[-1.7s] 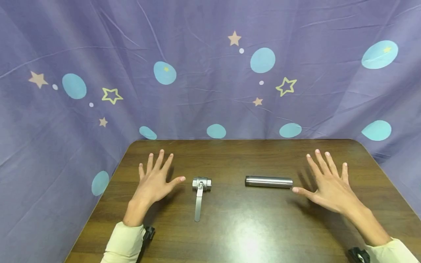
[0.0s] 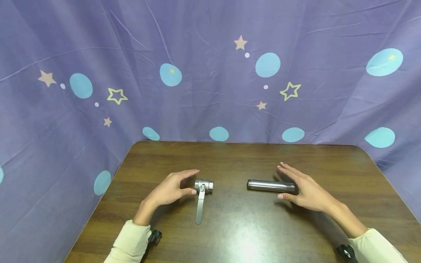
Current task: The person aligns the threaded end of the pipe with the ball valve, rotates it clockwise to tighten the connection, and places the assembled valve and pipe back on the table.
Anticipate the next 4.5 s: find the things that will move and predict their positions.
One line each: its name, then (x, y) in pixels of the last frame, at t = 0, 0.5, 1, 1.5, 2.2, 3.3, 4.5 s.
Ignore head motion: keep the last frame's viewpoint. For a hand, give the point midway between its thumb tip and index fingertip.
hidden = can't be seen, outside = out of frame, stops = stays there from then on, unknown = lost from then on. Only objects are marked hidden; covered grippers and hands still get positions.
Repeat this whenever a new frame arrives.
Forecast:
metal ball valve with lever handle: (203, 188) (203, 188) (203, 188) (203, 188) (204, 188) (208, 174) (223, 165)
threaded steel pipe: (271, 186) (271, 186) (271, 186) (271, 186) (271, 186) (275, 176) (260, 168)
left hand: (193, 181) (195, 183) (196, 185) (198, 185) (199, 184) (204, 173) (218, 164)
right hand: (273, 181) (272, 182) (271, 183) (271, 185) (269, 187) (275, 177) (262, 168)

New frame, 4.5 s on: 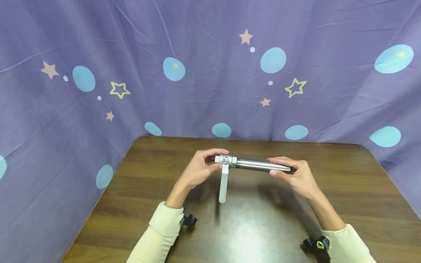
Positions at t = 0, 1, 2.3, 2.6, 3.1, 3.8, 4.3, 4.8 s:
threaded steel pipe: (263, 166) (264, 159) stops
right hand: (265, 166) (265, 160) (264, 158) stops

